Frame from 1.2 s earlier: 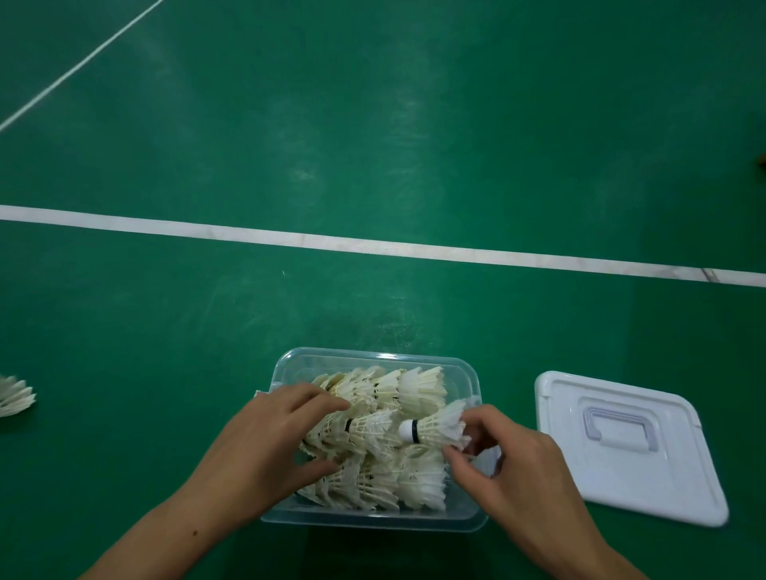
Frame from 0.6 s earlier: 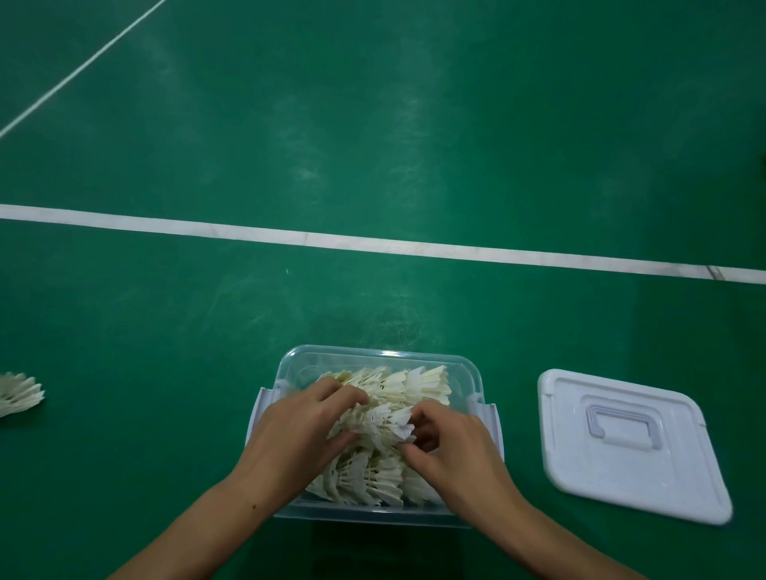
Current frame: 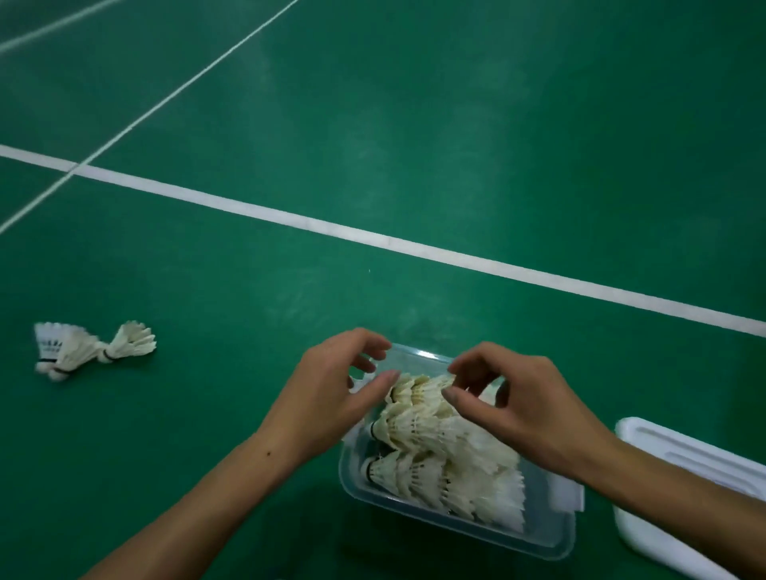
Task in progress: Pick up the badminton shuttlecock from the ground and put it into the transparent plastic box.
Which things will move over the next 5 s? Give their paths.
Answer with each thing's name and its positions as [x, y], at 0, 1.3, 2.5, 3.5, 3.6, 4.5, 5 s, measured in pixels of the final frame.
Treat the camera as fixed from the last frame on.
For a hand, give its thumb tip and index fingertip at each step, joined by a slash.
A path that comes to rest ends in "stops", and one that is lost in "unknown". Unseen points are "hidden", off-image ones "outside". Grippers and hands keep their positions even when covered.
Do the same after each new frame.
white feather shuttlecock: [129, 342] [111, 349] [567, 428] [502, 450] stops
cream feather shuttlecock: [74, 354] [51, 356] [457, 441] [464, 423] [468, 425] [419, 483] [405, 478]
bright white shuttlecock: [50, 343] [22, 377] hidden hidden hidden [397, 384] [391, 394]
left hand: [398, 373]/[390, 351] [72, 375]/[68, 355] [405, 452]/[403, 441] [407, 434]/[419, 420] [412, 428]/[421, 419] [390, 391]/[431, 342] [386, 408]/[420, 362]
right hand: [446, 395]/[450, 376] [126, 344]/[113, 342] [578, 452]/[579, 439] [513, 474]/[521, 420] [505, 470]/[516, 415] [407, 491]/[416, 494] [388, 483]/[401, 485]

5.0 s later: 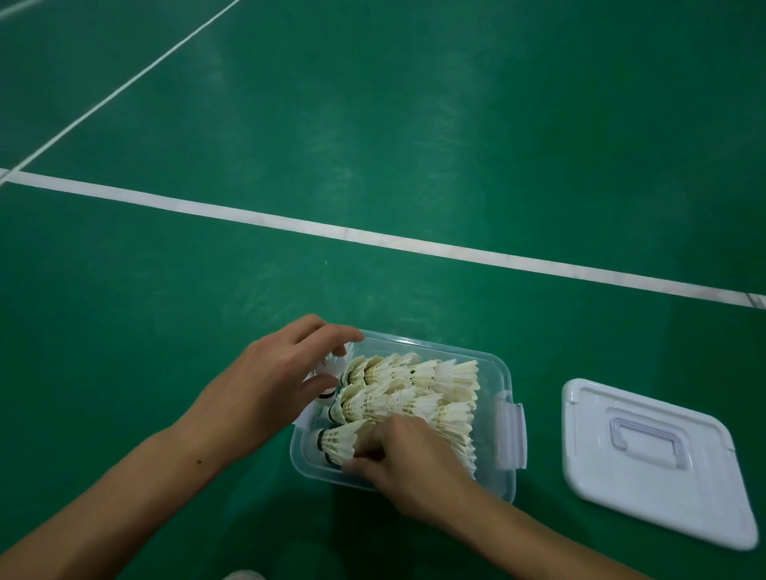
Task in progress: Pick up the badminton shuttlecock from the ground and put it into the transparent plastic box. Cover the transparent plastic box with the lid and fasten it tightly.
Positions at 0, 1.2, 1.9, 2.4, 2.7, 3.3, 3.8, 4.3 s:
bright white shuttlecock: [334, 368] [382, 447] [364, 451] [368, 445] [368, 445] [368, 445] [368, 445] hidden
white plastic lid with handle: [655, 458] [655, 458] [655, 458] [655, 458] [655, 458] [656, 457] [665, 381] [429, 389]
left hand: [335, 385]/[362, 336] [348, 471]/[344, 427] [322, 461]/[343, 432] [415, 386]/[411, 363] [589, 384]/[559, 351] [623, 458]/[583, 413] [587, 358]/[570, 316] [321, 379]/[312, 346]
right hand: [342, 457]/[357, 459] [395, 476]/[396, 486] [376, 475]/[372, 452] [491, 404]/[490, 391] [621, 381]/[626, 379] [720, 488]/[739, 476] outside [543, 405]/[551, 369]

